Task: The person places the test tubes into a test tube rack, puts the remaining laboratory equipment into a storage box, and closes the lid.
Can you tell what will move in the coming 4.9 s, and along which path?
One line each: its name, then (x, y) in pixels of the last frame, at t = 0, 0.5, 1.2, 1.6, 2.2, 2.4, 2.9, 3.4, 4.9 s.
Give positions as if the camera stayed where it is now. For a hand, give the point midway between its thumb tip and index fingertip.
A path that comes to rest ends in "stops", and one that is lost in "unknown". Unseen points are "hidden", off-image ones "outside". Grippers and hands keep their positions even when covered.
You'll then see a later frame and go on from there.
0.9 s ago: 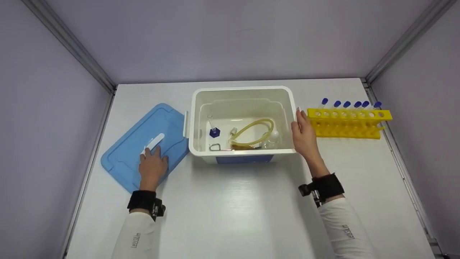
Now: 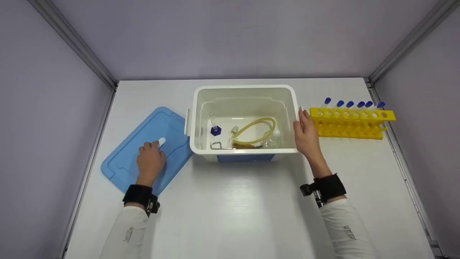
blue storage box lid with white handle: (149, 151) (149, 150) (146, 153) (140, 148) (130, 136) (129, 130) (135, 118) (158, 108) (220, 121)
left hand: (161, 147) (159, 144) (156, 148) (148, 144) (136, 131) (134, 126) (137, 113) (161, 105) (225, 118)

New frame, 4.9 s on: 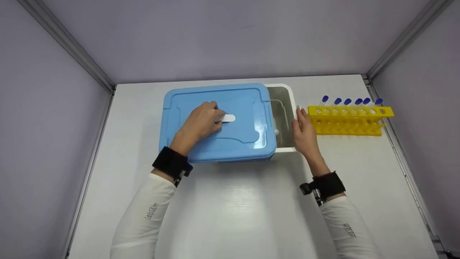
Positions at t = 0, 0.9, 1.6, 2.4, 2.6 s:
blue storage box lid with white handle: (218, 122) (226, 120) (227, 120) (235, 118) (238, 118)
left hand: (223, 119) (216, 111) (170, 119) (180, 121) (183, 120)

